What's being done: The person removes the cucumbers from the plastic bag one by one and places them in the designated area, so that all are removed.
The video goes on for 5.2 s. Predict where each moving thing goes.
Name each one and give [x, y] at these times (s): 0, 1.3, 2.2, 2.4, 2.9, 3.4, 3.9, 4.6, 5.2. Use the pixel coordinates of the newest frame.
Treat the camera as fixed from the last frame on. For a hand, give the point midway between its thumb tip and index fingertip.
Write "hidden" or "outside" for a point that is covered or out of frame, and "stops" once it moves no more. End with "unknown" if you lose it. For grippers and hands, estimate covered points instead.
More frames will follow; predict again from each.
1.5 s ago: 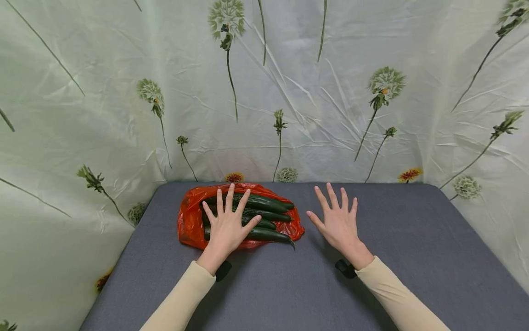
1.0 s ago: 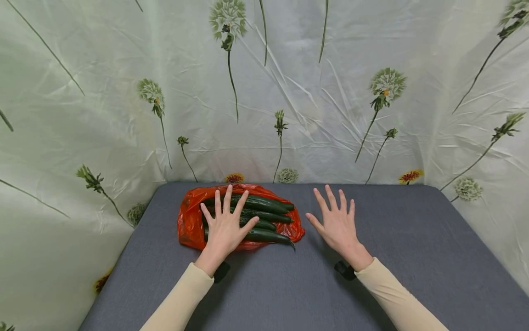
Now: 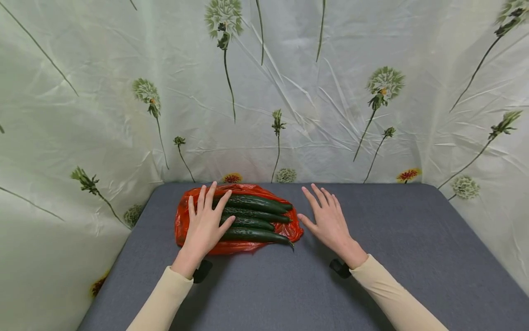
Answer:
left hand: [229, 206] [200, 213] [201, 216] [200, 216] [196, 216] [195, 216] [196, 219] stops
right hand: [299, 203] [254, 221] [239, 229] [236, 231] [231, 233] stops

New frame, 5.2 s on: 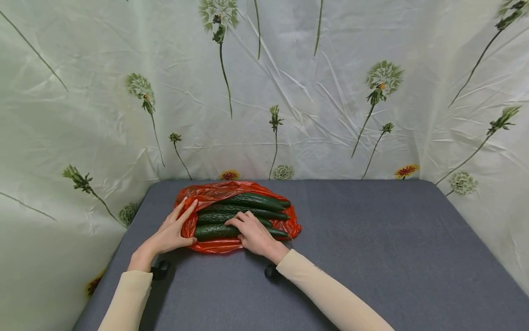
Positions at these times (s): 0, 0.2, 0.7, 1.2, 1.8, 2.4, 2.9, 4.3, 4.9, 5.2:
long green cucumber: [237, 232] [238, 231] [243, 229] [249, 227] [261, 221] [276, 214] [295, 210] [323, 205] [339, 205] [344, 206]
right hand: [228, 230] [229, 229] [236, 227] [244, 225] [258, 220] [275, 213] [291, 211] [322, 207] [336, 208] [342, 207]

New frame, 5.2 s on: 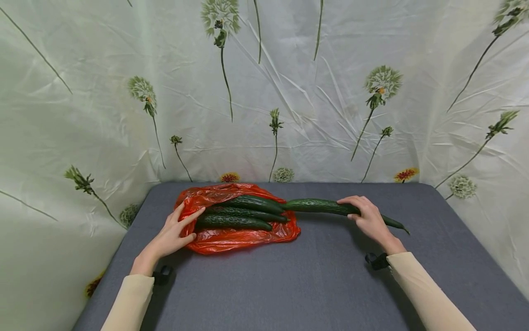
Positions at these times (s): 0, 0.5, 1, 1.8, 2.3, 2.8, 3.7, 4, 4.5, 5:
long green cucumber: [344, 209] [353, 206] [359, 203] [354, 198] stops
right hand: [342, 210] [350, 208] [355, 204] [352, 197] [350, 197] [350, 198] [349, 195] [344, 195] [324, 196] [304, 204]

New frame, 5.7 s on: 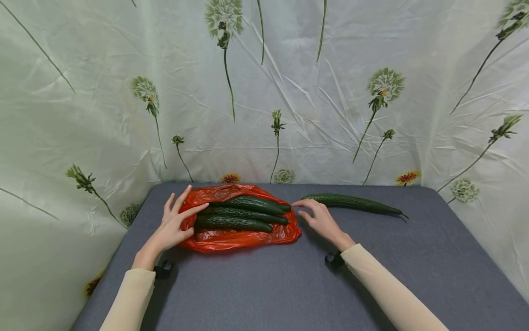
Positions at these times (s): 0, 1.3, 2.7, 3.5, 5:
right hand: [293, 211] [278, 215] [238, 220] [224, 220] [219, 225]

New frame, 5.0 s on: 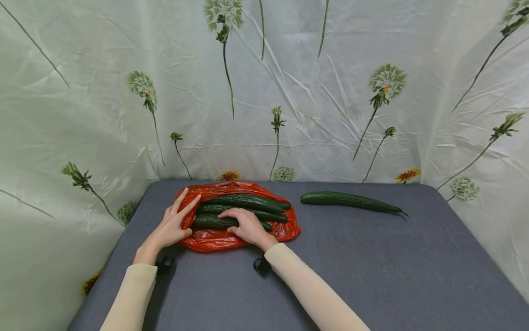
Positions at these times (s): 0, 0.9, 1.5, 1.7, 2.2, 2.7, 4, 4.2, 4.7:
long green cucumber: [226, 222] [227, 219] [235, 217] [238, 216] [245, 213] [253, 209] [271, 203] [275, 203] [292, 201]
right hand: [218, 224] [221, 219] [231, 216] [235, 216] [245, 213] [257, 210] [286, 207] [289, 207] [298, 204]

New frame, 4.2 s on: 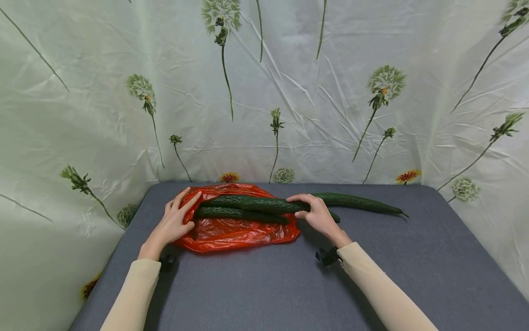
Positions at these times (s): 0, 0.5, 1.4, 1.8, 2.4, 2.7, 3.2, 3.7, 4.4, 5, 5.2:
long green cucumber: [274, 205] [292, 203] [315, 201] [323, 201] [333, 202] [338, 203] [345, 205] [349, 206] [353, 209] stops
right hand: [289, 209] [297, 206] [313, 203] [320, 202] [330, 203] [336, 204] [343, 205] [348, 206] [352, 208] stops

